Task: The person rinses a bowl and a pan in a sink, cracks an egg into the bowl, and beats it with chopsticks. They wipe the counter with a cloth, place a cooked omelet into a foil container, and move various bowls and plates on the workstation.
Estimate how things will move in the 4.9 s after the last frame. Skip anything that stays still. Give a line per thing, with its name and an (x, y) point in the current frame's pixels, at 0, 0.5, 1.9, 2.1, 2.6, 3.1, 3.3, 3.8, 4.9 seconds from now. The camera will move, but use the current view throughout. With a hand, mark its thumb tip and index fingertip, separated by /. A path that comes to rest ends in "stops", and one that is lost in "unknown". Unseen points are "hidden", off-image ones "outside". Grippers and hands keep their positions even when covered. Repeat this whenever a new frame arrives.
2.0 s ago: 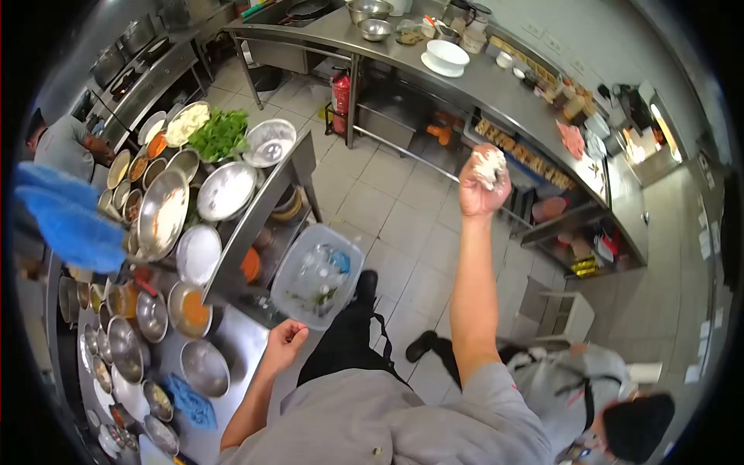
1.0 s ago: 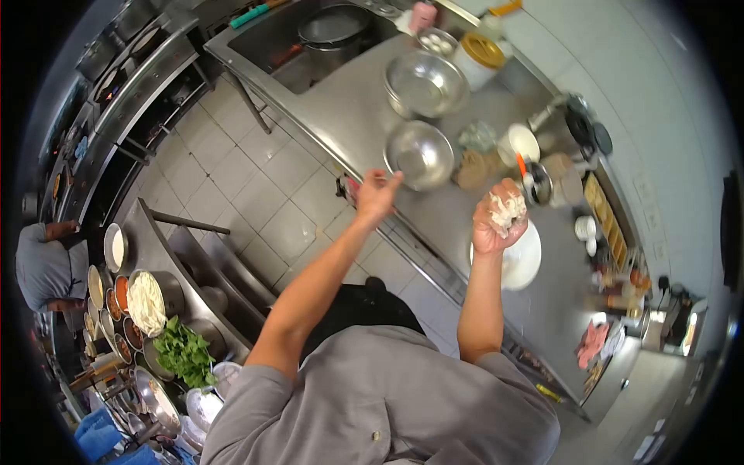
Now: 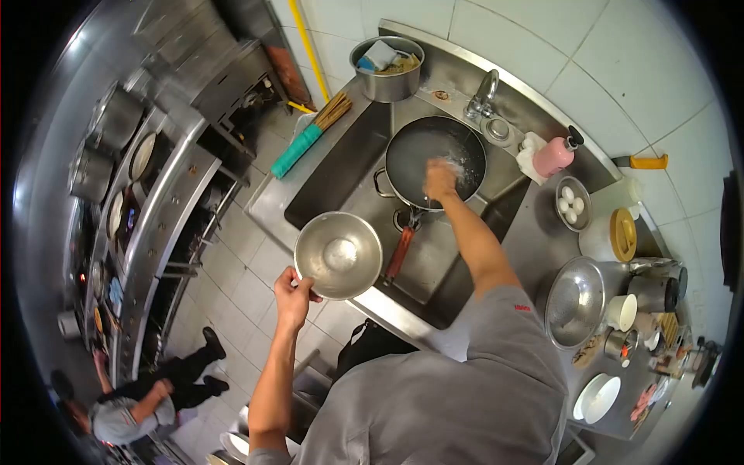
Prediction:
small steel mixing bowl: (338, 255) (348, 211) (447, 141) (447, 141) (447, 141) (447, 141) (447, 141) (431, 138) (347, 114)
chrome faucet: (482, 96) (482, 96) (482, 96) (482, 96) (482, 96) (482, 96) (487, 96) (487, 97) (501, 107)
left hand: (310, 278)/(305, 281) (315, 223)/(308, 223) (499, 113)/(496, 118) (488, 114)/(488, 121) (501, 109)/(498, 117) (474, 106)/(483, 105) (446, 114)/(444, 111) (419, 140)/(420, 132) (348, 126)/(365, 108)
right hand: (433, 180)/(437, 168) (468, 141)/(471, 136) (481, 117)/(479, 109) (476, 118)/(479, 114) (473, 128)/(476, 114) (484, 104)/(480, 109) (486, 106)/(484, 112) (416, 177)/(422, 166) (481, 101)/(492, 105)

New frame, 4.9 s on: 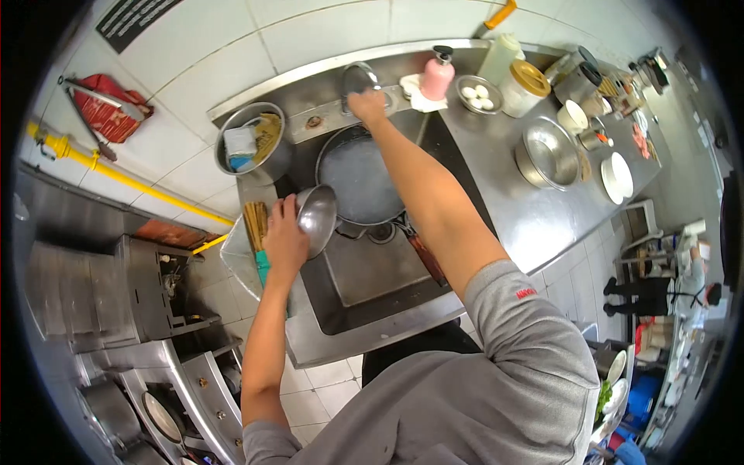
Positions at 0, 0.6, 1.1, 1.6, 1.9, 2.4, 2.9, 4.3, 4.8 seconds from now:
small steel mixing bowl: (315, 221) (413, 241) (672, 256) (682, 293) (671, 336) (628, 375) (654, 379) (627, 421) (621, 432)
chrome faucet: (359, 84) (314, 93) (314, 93) hidden hidden hidden hidden hidden hidden
left hand: (297, 225)/(293, 197) (346, 237)/(363, 196) (646, 232)/(659, 220) (675, 280)/(681, 281) (661, 333)/(666, 338) (655, 309)/(654, 308) (653, 364)/(647, 362) (632, 419)/(629, 421) (626, 428)/(622, 432)
right hand: (354, 96)/(363, 90) (510, 219)/(508, 216) (640, 287)/(641, 282) (649, 332)/(646, 336) (663, 342)/(660, 337) (613, 376)/(610, 379) (638, 377)/(638, 380) (583, 435)/(580, 435) (594, 432)/(591, 431)

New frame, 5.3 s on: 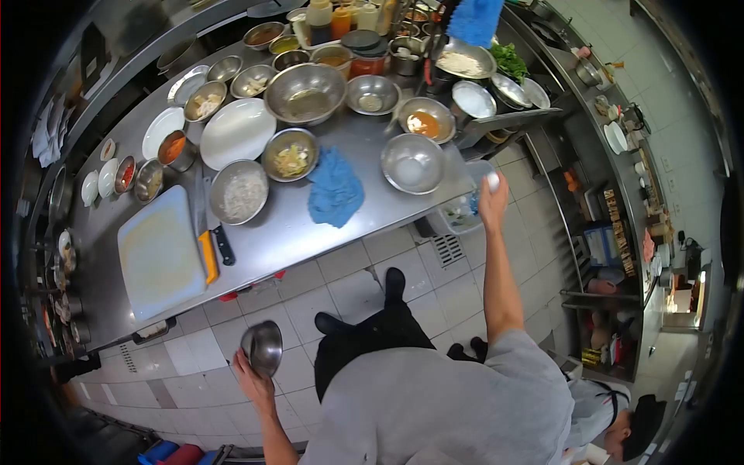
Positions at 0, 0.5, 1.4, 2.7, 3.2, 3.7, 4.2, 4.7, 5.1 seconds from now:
small steel mixing bowl: (262, 349) (414, 213) (470, 144) (374, 143) (357, 197) (356, 213) (350, 216) (324, 224) (319, 236)
white egg: (493, 181) (499, 116) (502, 125) hidden hidden hidden hidden hidden hidden
long wooden chopsticks: hidden hidden hidden hidden hidden hidden hidden (553, 78) (460, 184)
left hand: (255, 369)/(240, 350) (393, 235)/(377, 209) (453, 153)/(438, 135) (382, 168)/(346, 154) (377, 226)/(340, 230) (380, 239)/(344, 248) (370, 247)/(339, 247) (328, 259)/(310, 256) (311, 265)/(311, 269)
right hand: (486, 179)/(499, 173) (493, 117)/(493, 108) (499, 134)/(499, 120) outside outside outside outside (581, 88)/(572, 88) (514, 141)/(497, 163)

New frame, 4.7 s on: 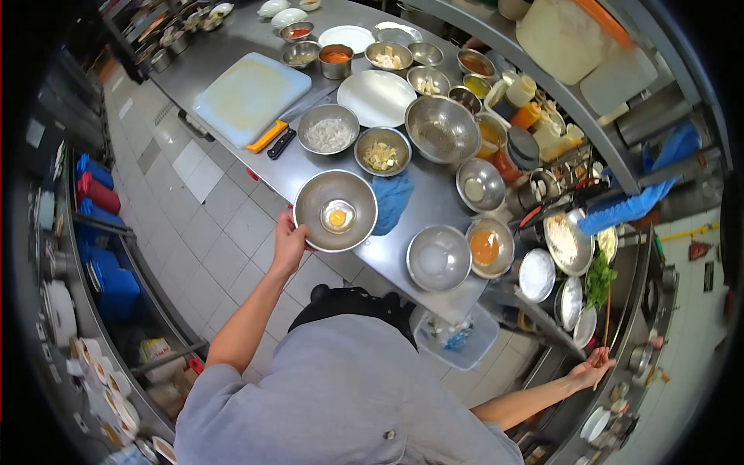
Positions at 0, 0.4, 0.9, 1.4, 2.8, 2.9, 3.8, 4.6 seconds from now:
small steel mixing bowl: (335, 210) (325, 213) (314, 214) (310, 214) (311, 210) (310, 209) (305, 209) (301, 209)
long wooden chopsticks: (606, 330) (429, 303) (348, 258) (359, 257) (367, 256) (359, 254) (363, 250) (355, 253)
left hand: (308, 229)/(302, 214) (298, 220)/(295, 222) (294, 222)/(287, 228) (290, 224)/(283, 230) (290, 222)/(286, 229) (291, 223)/(287, 229) (286, 225)/(281, 231) (283, 221)/(278, 230)
right hand: (614, 361)/(608, 352) (500, 327)/(469, 324) (370, 262)/(365, 260) (374, 261)/(368, 260) (380, 257)/(374, 255) (375, 258)/(370, 257) (376, 252)/(370, 251) (369, 256)/(364, 254)

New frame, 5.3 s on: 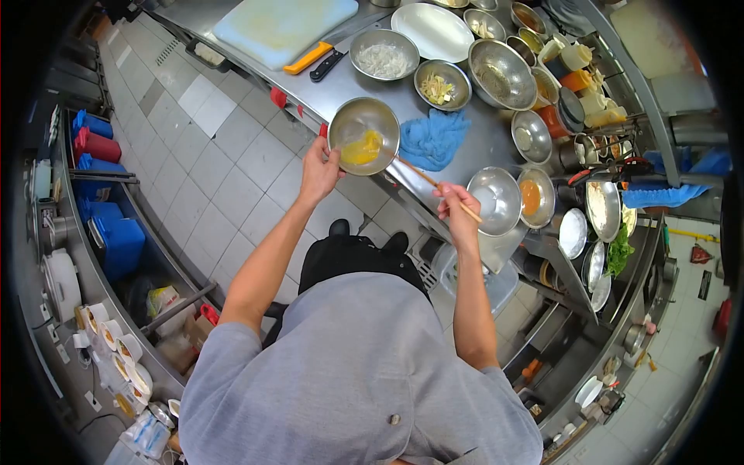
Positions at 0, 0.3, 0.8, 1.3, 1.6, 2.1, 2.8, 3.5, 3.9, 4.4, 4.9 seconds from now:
small steel mixing bowl: (363, 136) (364, 136) (365, 134) (363, 135) (363, 135) (361, 134) (356, 135) (328, 156) (305, 233) (301, 361) (313, 400)
long wooden chopsticks: (431, 183) (424, 189) (426, 180) (437, 181) (425, 185) (431, 178) (424, 175) (400, 189) (380, 235) (342, 312) (336, 349)
left hand: (338, 147)/(330, 155) (338, 146)/(330, 154) (338, 144)/(329, 151) (336, 144)/(329, 152) (337, 145)/(329, 152) (334, 144)/(327, 151) (330, 145)/(322, 152) (301, 174)/(297, 181) (294, 262)/(293, 264) (310, 376)/(309, 376) (320, 411)/(319, 409)
right hand: (447, 188)/(439, 186) (445, 187)/(438, 185) (446, 185)/(439, 184) (444, 185)/(437, 182) (446, 184)/(437, 181) (446, 185)/(437, 182) (440, 186)/(430, 185) (422, 191)/(415, 187) (401, 227)/(394, 226) (352, 300)/(348, 296) (339, 345)/(337, 340)

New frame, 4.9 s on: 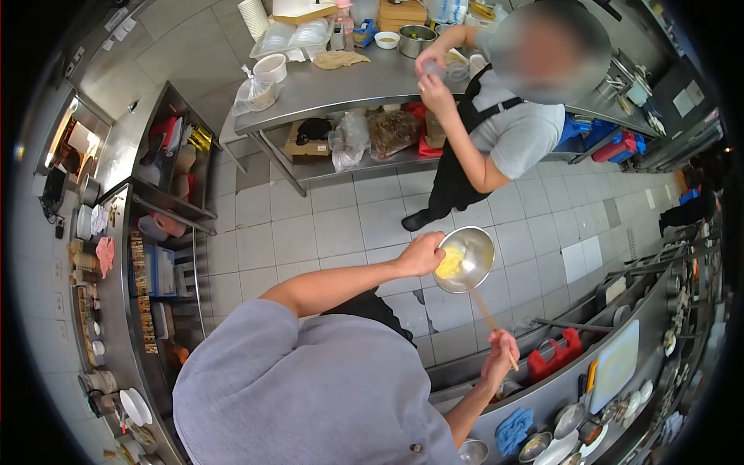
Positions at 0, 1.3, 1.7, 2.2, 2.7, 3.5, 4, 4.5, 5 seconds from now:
small steel mixing bowl: (463, 259) (500, 267) (524, 280) (553, 286) (577, 276) (593, 320) (595, 347) (604, 351) (605, 356)
long wooden chopsticks: (491, 322) (503, 328) (517, 339) (542, 344) (553, 329) (561, 360) (560, 373) (574, 371) (579, 357)
left hand: (441, 249)/(438, 247) (478, 255)/(478, 255) (507, 267)/(503, 269) (542, 269)/(538, 269) (572, 255)/(568, 251) (594, 300)/(593, 294) (599, 326)/(599, 321) (611, 333)/(612, 328) (613, 342)/(614, 337)
right hand: (502, 334)/(497, 330) (522, 346)/(516, 342) (526, 358)/(523, 351) (546, 356)/(543, 352) (555, 340)/(552, 336) (557, 373)/(556, 369) (556, 389)/(555, 384) (569, 382)/(567, 379) (575, 367)/(573, 365)

